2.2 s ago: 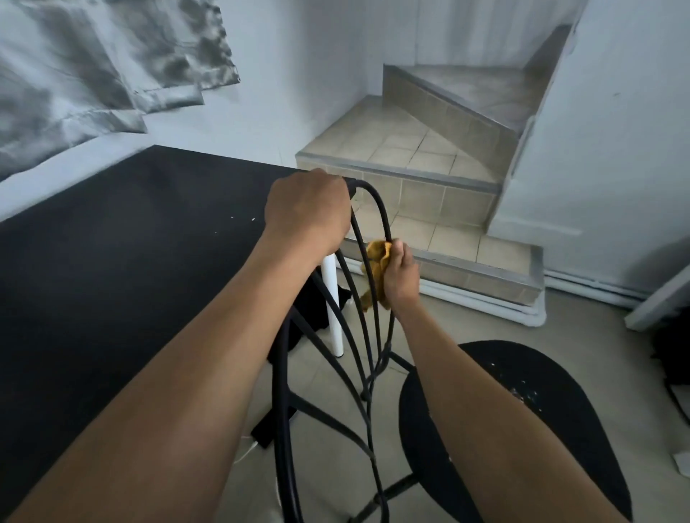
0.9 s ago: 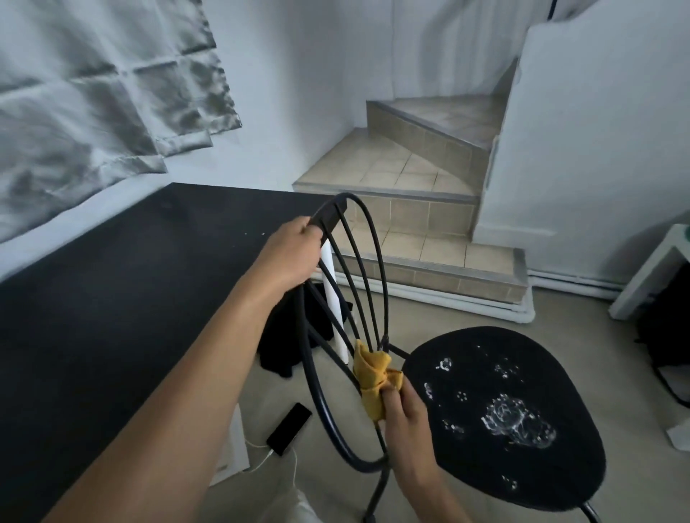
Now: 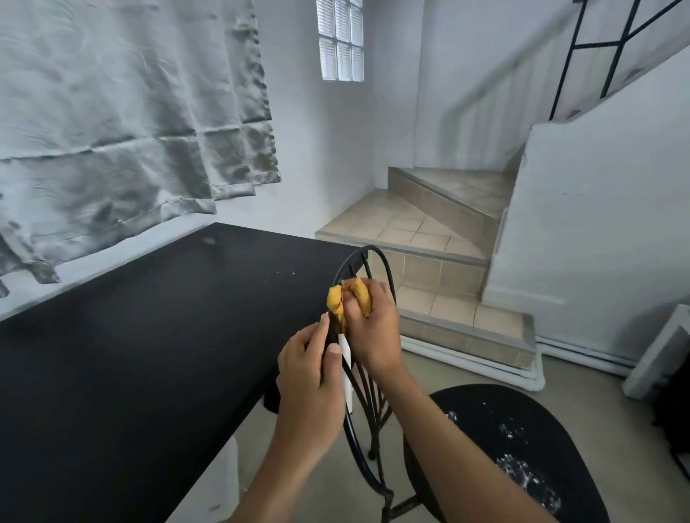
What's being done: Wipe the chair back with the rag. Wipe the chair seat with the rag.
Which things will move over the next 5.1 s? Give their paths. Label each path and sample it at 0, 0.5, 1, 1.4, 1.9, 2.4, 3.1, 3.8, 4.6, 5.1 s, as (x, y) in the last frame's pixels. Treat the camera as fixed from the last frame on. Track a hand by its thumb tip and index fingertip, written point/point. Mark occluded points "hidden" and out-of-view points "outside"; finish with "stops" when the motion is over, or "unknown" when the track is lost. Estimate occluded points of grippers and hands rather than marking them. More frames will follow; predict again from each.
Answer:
yellow rag: (348, 299) (350, 293) (346, 295) (343, 292) (455, 410) (478, 477) (450, 477) (427, 477) (443, 453) (461, 445)
left hand: (330, 341)/(329, 309) (345, 348)/(324, 306) (342, 351)/(322, 311) (341, 352)/(321, 313) (322, 341)/(313, 299) (379, 477)/(356, 442) (382, 461)/(397, 493) (383, 464)/(383, 494) stops
right hand: (346, 294)/(345, 282) (332, 290)/(333, 287) (334, 293)/(335, 294) (335, 291)/(337, 295) (461, 382)/(457, 383) (474, 467)/(487, 451) (382, 509)/(377, 476) (424, 463)/(441, 439) (451, 430)/(452, 422) (474, 411)/(471, 412)

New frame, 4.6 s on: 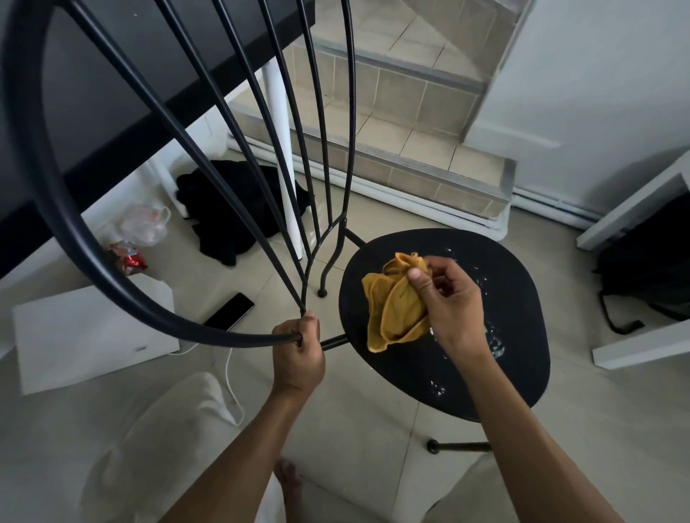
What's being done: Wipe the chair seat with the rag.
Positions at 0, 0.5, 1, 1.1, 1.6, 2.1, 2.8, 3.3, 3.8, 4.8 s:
yellow rag: (396, 302) (421, 292) (400, 317) (389, 315) (385, 325) (382, 285) (426, 269) (427, 288) (457, 261) (506, 291)
right hand: (411, 274)/(414, 264) (448, 250)/(442, 252) (386, 303)/(387, 280) (375, 319)/(378, 297) (367, 341)/(360, 310) (360, 288)/(363, 258) (404, 261)/(419, 241) (397, 285)/(402, 252) (436, 245)/(451, 225) (494, 274)/(513, 258)

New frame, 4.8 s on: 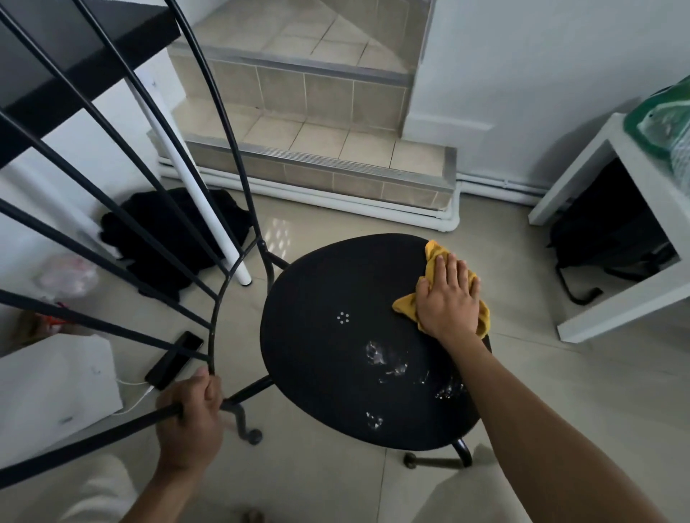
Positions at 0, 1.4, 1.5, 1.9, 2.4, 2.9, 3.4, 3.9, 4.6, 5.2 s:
yellow rag: (442, 293) (374, 326) (378, 327) (361, 354) (343, 275) (342, 370) (417, 389) (449, 344) (446, 285) (409, 425)
left hand: (205, 365)/(210, 407) (302, 335)/(267, 320) (305, 308)/(287, 284) (297, 315)/(293, 287) (293, 313)/(288, 283) (286, 310)/(287, 284) (317, 327)/(308, 291) (376, 353)/(363, 315) stops
right hand: (425, 278)/(445, 256) (345, 319)/(348, 287) (348, 322)/(352, 288) (323, 362)/(335, 321) (314, 269)/(326, 243) (311, 377)/(314, 337) (388, 389)/(389, 348) (428, 340)/(438, 306) (429, 280)/(437, 256) (387, 433)/(402, 397)

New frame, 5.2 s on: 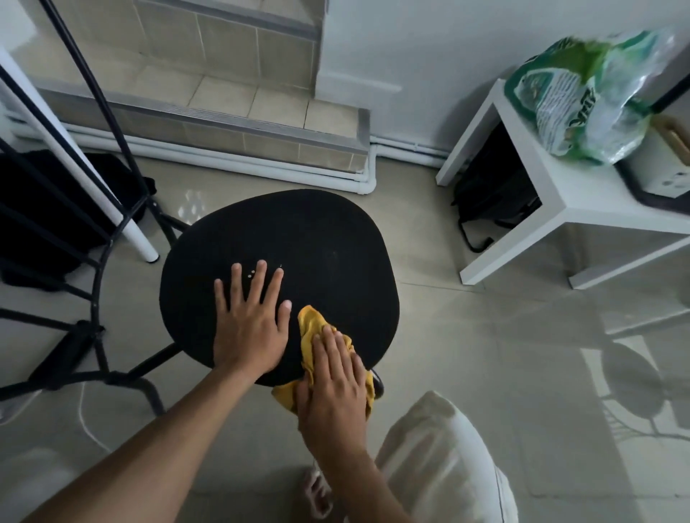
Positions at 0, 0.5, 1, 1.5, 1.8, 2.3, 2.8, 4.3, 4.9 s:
yellow rag: (325, 364) (363, 302) (346, 219) (322, 317) (312, 346) (289, 231) (275, 264) (366, 289) (365, 266)
left hand: (287, 302)/(276, 273) (274, 316)/(271, 279) (272, 315)/(267, 277) (250, 306)/(223, 274) (220, 298)/(216, 271) (217, 297)/(197, 265) (216, 285)/(185, 260) (228, 295)/(200, 261) (254, 304)/(240, 265)
right hand: (304, 374)/(318, 341) (348, 295)/(361, 264) (328, 211)/(339, 189) (296, 316)/(296, 283) (288, 355)/(280, 318) (263, 229)/(267, 202) (248, 262)/(245, 233) (350, 285)/(358, 258) (352, 260)/(363, 232)

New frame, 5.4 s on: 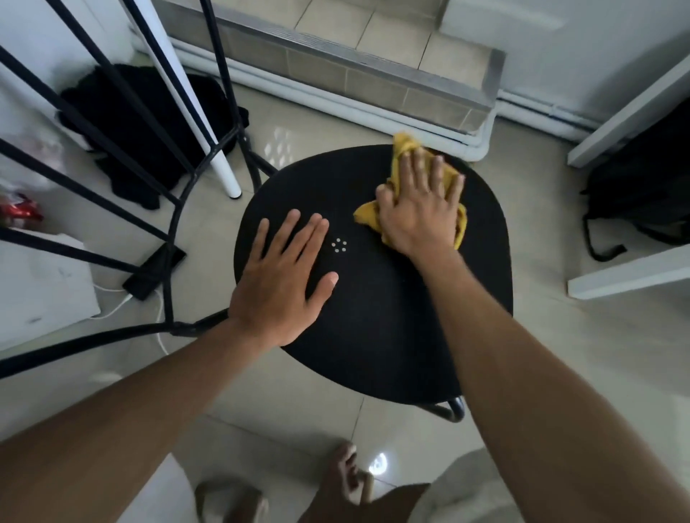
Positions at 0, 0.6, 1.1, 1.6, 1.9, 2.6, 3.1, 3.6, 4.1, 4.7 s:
yellow rag: (413, 196) (461, 308) (396, 353) (466, 222) (422, 187) (420, 327) (463, 197) (411, 360) (419, 194) (355, 255)
left hand: (331, 271)/(320, 221) (323, 270)/(319, 226) (325, 270)/(316, 221) (323, 270)/(306, 220) (322, 271)/(306, 220) (308, 255)/(280, 220) (313, 265)/(282, 217) (317, 263)/(287, 214) (318, 264)/(286, 213) (299, 242)/(270, 201)
right hand: (385, 184)/(408, 153) (442, 299)/(463, 264) (366, 354)/(381, 306) (451, 206)/(479, 177) (402, 170)/(427, 139) (400, 317)/(417, 274) (450, 174)/(470, 148) (385, 361)/(407, 316) (399, 183)/(419, 150) (323, 250)/(339, 210)

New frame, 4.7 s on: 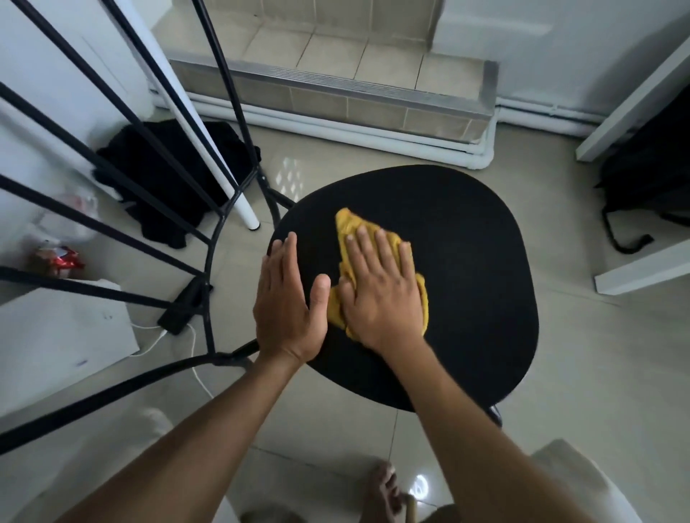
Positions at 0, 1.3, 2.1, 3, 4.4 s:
yellow rag: (375, 275) (317, 249) (305, 313) (410, 393) (358, 213)
left hand: (322, 269)/(292, 233) (299, 266)/(269, 226) (296, 409)/(264, 342) (289, 405)/(261, 340) (295, 372)/(264, 340)
right hand: (345, 273)/(355, 234) (276, 267)/(272, 226) (269, 326)/(257, 286) (386, 417)/(368, 369) (329, 199)/(327, 178)

